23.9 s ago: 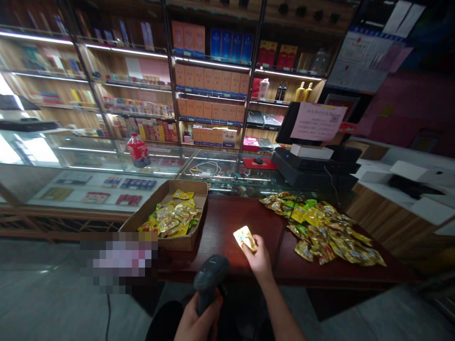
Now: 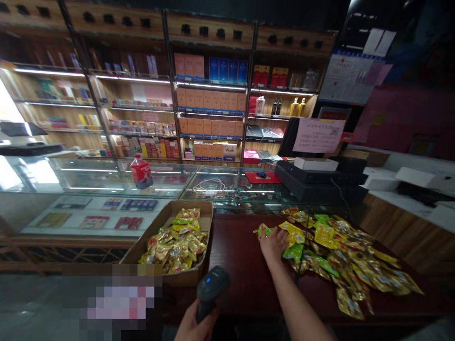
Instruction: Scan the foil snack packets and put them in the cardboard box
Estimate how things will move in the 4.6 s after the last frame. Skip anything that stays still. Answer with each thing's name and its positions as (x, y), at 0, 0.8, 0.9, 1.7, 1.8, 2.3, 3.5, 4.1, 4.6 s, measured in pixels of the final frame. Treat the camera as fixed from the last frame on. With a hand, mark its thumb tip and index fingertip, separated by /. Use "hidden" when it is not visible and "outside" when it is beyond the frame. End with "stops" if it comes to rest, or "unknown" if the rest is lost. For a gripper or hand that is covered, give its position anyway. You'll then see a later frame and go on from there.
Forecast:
black handheld barcode scanner: (211, 289) (219, 274) (221, 277) (218, 285) (217, 285) (217, 278) (222, 281) stops
green foil packet: (265, 231) (262, 264) (262, 265) (257, 266) (257, 266) (240, 240) (201, 223) stops
gold and orange foil packet: hidden (261, 234) (261, 234) (261, 234) (261, 234) (261, 234) (256, 254) stops
left hand: (219, 307)/(218, 308) (227, 289)/(222, 293) (228, 295)/(223, 298) (226, 305)/(221, 309) (225, 303)/(221, 307) (224, 294)/(220, 300) (229, 299)/(224, 303) (228, 302)/(221, 314) (230, 303)/(225, 307)
right hand: (265, 232)/(275, 227) (261, 264)/(271, 247) (260, 265)/(267, 246) (258, 270)/(258, 255) (258, 269)/(258, 254) (243, 240)/(242, 229) (261, 256)/(258, 240) stops

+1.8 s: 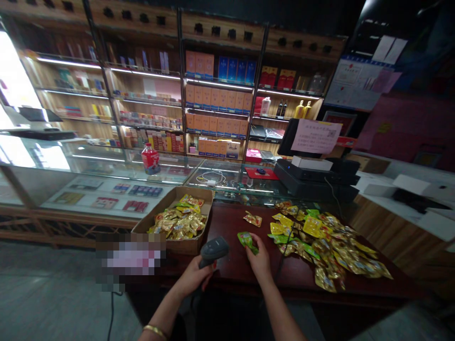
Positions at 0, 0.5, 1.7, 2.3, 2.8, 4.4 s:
green foil packet: (247, 242) (235, 220) (203, 203) stops
gold and orange foil packet: (252, 219) (252, 219) (248, 234) stops
right hand: (248, 246)/(250, 235) (237, 222)/(238, 213) (252, 236)/(251, 224) stops

